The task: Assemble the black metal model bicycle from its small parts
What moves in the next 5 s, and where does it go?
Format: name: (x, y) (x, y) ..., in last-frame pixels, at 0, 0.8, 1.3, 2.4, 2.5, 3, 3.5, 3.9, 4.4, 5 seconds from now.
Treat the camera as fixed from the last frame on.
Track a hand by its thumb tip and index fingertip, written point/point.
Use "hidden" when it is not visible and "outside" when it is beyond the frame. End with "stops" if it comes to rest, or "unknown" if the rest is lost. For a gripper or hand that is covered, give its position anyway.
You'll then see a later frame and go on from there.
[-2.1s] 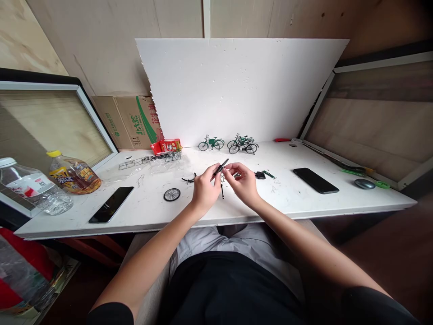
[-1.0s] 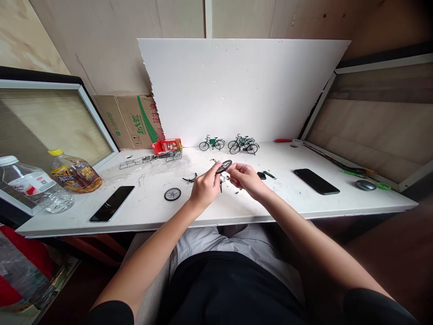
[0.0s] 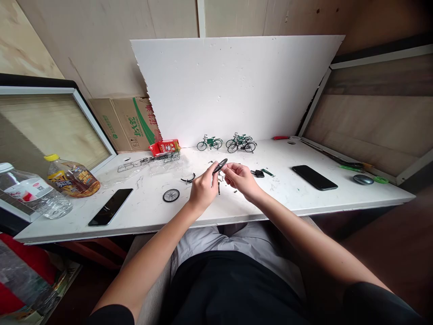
right hand: (222, 165)/(222, 174) (225, 168)/(227, 177) (225, 173)/(226, 178) (225, 173)/(227, 178) (225, 173)/(228, 179) (224, 171)/(229, 180) (224, 168)/(228, 179) (224, 171)/(231, 178) (225, 170)/(229, 179) (225, 173)/(227, 177)

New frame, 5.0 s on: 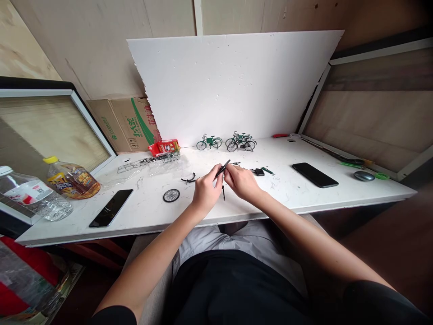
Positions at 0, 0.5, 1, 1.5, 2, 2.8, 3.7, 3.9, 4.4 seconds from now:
black model bicycle frame with wheel: (223, 177) (222, 176) (221, 175) (219, 175) (216, 172) (222, 172) (212, 173) (208, 173) (205, 172)
left hand: (221, 175)/(224, 166) (221, 174)/(224, 165) (218, 174)/(222, 162) (217, 173)/(222, 161) (216, 164)/(213, 162) (214, 171)/(212, 172) (216, 173)/(215, 173) (213, 171)/(213, 171) (210, 169)/(210, 170)
right hand: (225, 172)/(226, 176) (224, 172)/(227, 177) (224, 167)/(228, 178) (225, 174)/(233, 177) (223, 167)/(228, 157) (226, 170)/(223, 168) (227, 169)/(224, 171) (226, 171)/(222, 173) (227, 172)/(225, 166)

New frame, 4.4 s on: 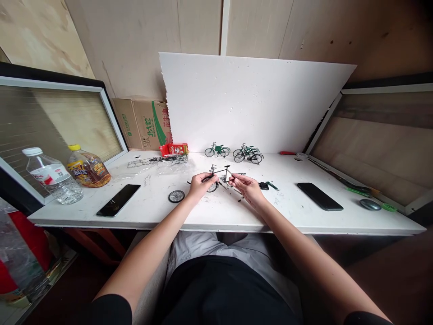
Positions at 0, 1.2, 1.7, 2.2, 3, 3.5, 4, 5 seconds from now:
black model bicycle frame with wheel: (219, 177) (216, 179) (217, 183) (213, 185) (197, 183) (193, 185) stops
small black crank piece: hidden hidden (243, 176) (242, 177) (240, 178) (233, 177) (222, 179) (216, 197)
left hand: (218, 176)/(217, 177) (214, 177)/(216, 176) (219, 184)/(215, 182) (213, 189)/(209, 190) (198, 184)/(194, 183) (201, 171)/(199, 171) (224, 178)/(221, 181) (221, 192)/(217, 197)
right hand: (234, 180)/(232, 175) (223, 192)/(218, 190) (249, 183)/(250, 173) (247, 184)/(246, 177) (244, 180)/(245, 174) (236, 179)/(237, 179) (229, 183)/(226, 184) (227, 183)/(227, 184)

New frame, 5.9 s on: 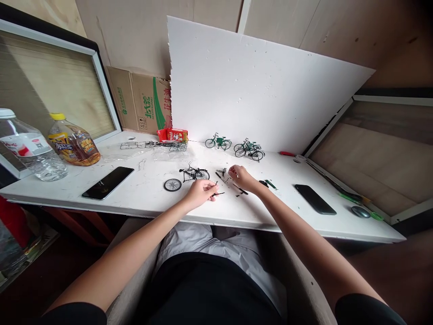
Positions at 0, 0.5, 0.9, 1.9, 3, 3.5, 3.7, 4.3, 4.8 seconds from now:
left hand: (223, 187)/(218, 191) (221, 187)/(219, 192) (222, 187)/(219, 192) (222, 190)/(221, 191) (224, 194)/(221, 196) stops
right hand: (231, 172)/(230, 175) (234, 174)/(237, 179) (232, 175)/(233, 176) (223, 185)/(223, 186) (222, 188)/(224, 189) stops

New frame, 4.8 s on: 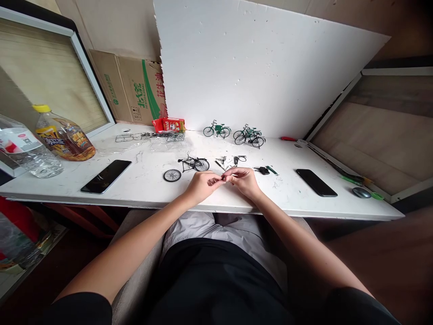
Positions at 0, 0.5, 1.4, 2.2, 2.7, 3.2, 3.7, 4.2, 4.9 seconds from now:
small black crank piece: (223, 179) (217, 172) stops
small black screwdriver: hidden (242, 177) (247, 175) (231, 170) stops
left hand: (224, 182)/(223, 183) (223, 177)/(218, 177) stops
right hand: (224, 178)/(225, 178) (254, 154)/(252, 156) (240, 170)/(242, 172) (231, 167)/(230, 168) (231, 168)/(229, 170) stops

